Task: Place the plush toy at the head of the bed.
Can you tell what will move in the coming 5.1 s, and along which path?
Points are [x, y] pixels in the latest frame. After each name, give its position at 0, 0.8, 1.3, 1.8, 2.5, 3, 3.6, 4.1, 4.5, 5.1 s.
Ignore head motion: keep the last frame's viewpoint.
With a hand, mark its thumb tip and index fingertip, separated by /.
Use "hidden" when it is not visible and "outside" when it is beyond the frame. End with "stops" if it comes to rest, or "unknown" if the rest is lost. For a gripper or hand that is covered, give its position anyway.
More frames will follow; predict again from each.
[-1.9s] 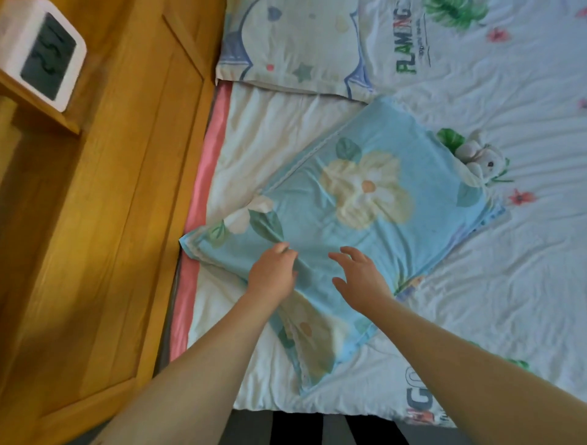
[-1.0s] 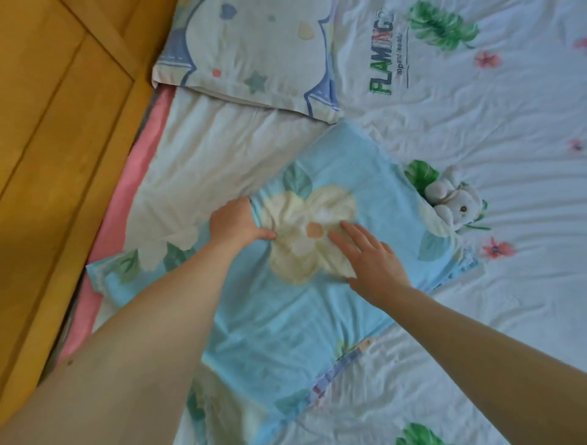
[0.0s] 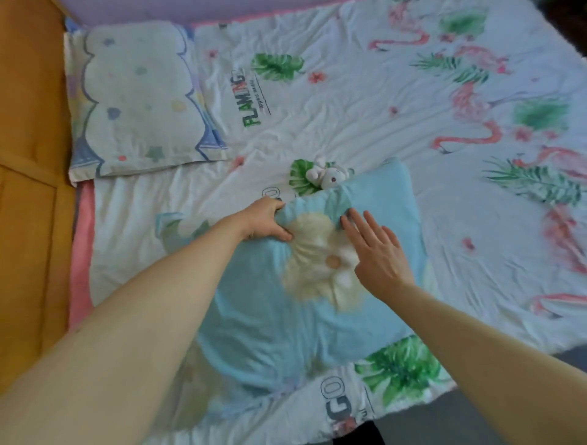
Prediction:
light blue floral pillow: [298, 294] [307, 284] stops
left hand: [290, 240]/[289, 225] [225, 279]/[199, 257] [224, 291]/[203, 283] [222, 281]/[200, 268] [259, 306]/[239, 286] [279, 266]/[263, 245] [297, 246]/[282, 228] [303, 245]/[287, 225] [314, 264]/[299, 238] [317, 301]/[299, 276]
right hand: [368, 266]/[347, 218] [243, 267]/[236, 232] [244, 280]/[245, 254] [242, 269]/[240, 243] [278, 303]/[279, 275] [288, 272]/[290, 245] [315, 242]/[325, 220] [320, 235]/[330, 212] [331, 254]/[345, 225] [332, 298]/[338, 274]

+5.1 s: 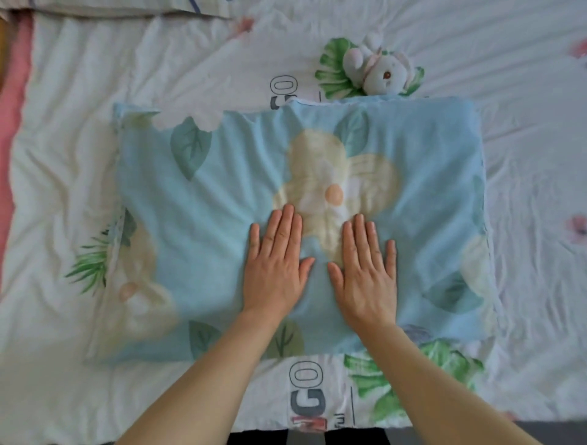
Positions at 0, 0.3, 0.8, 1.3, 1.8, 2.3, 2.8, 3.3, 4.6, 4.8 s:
light blue floral pillow: [307, 231] [307, 231] [307, 231] [307, 231] [307, 231] [307, 231] [307, 231] [307, 231] [302, 255] [287, 268]
left hand: [310, 255]/[292, 214] [329, 237]/[318, 193] [423, 101]/[426, 39] [397, 156]/[387, 122] [413, 177]/[413, 132] [397, 263]/[398, 220] [388, 240]/[380, 195] [332, 174]/[319, 113] [336, 182]/[309, 136] [326, 192]/[296, 123]
right hand: [334, 257]/[352, 223] [356, 235]/[377, 198] [455, 107]/[514, 30] [405, 158]/[429, 126] [460, 174]/[506, 138] [414, 265]/[439, 241] [423, 257]/[456, 220] [342, 241]/[394, 180] [398, 277]/[415, 198] [416, 302]/[441, 209]

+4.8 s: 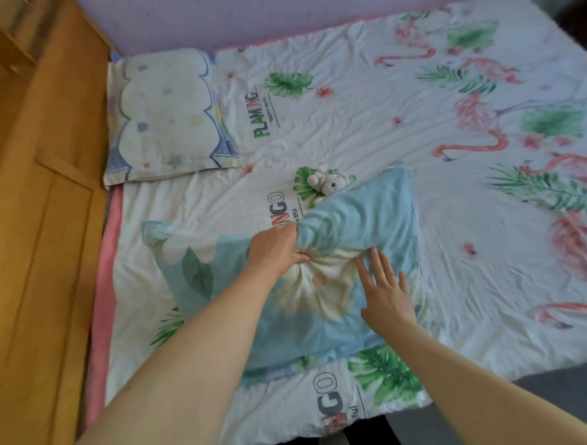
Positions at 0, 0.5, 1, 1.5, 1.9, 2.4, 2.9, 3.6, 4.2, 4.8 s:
light blue floral pillow: [298, 295] [262, 286] [213, 264] [188, 288] [183, 322] [198, 336] [203, 308] [204, 305] [211, 297] [209, 289]
left hand: [309, 254]/[291, 227] [263, 251]/[236, 222] [142, 234]/[118, 203] [64, 269]/[45, 247] [64, 309]/[35, 299] [98, 318]/[84, 311] [112, 280]/[92, 283] [115, 286]/[87, 268] [116, 347]/[74, 317] [89, 396]/[59, 364]
right hand: [366, 301]/[361, 253] [330, 308]/[333, 255] [275, 268]/[302, 225] [243, 269]/[281, 218] [235, 288]/[247, 232] [257, 282]/[233, 249] [235, 269]/[223, 237] [184, 292]/[178, 273] [176, 330]/[165, 298] [172, 364]/[148, 333]

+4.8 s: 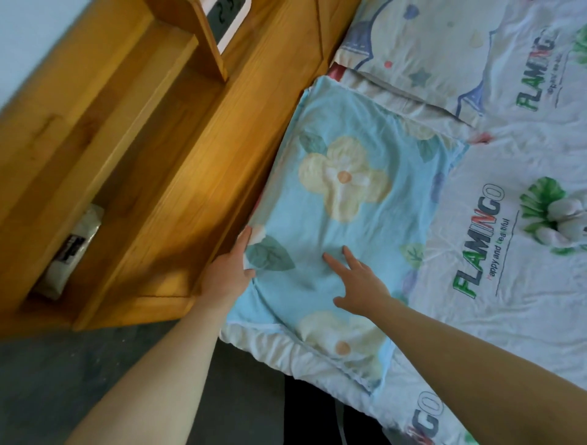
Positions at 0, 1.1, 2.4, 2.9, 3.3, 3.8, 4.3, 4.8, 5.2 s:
small white plush bunny: [567, 223] [567, 223] [573, 225] [562, 228] [570, 221] outside outside outside outside
left hand: [253, 268]/[246, 225] [340, 209]/[342, 211] outside outside/[579, 210] [574, 213]/outside outside outside outside unknown
right hand: [334, 298]/[324, 252] [388, 254]/[382, 230] [576, 245]/outside [576, 257]/outside [579, 252]/outside outside outside unknown

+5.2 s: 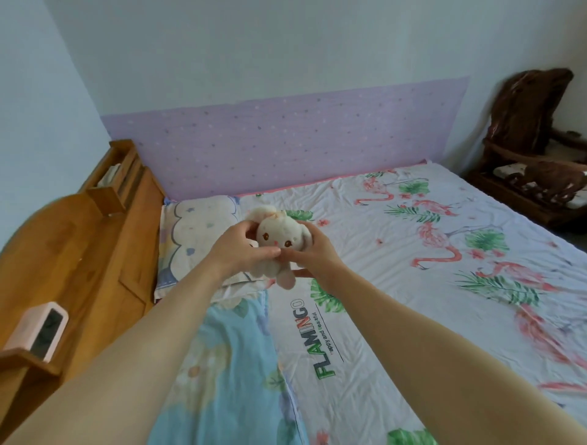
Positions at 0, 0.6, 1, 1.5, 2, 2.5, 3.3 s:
small white plush bunny: [276, 242] [195, 261] [151, 276] [80, 256] [57, 261] [74, 271] [70, 270]
left hand: [281, 249]/[267, 225] [201, 260]/[176, 256] [122, 269]/[97, 254] [62, 260]/[78, 219] [51, 265]/[54, 239] [66, 274]/[70, 253] [66, 269]/[63, 249]
right hand: [273, 254]/[284, 224] [203, 270]/[204, 257] [152, 283]/[159, 270] [79, 258]/[96, 251] [70, 266]/[87, 250] [87, 295]/[90, 277] [90, 297]/[90, 277]

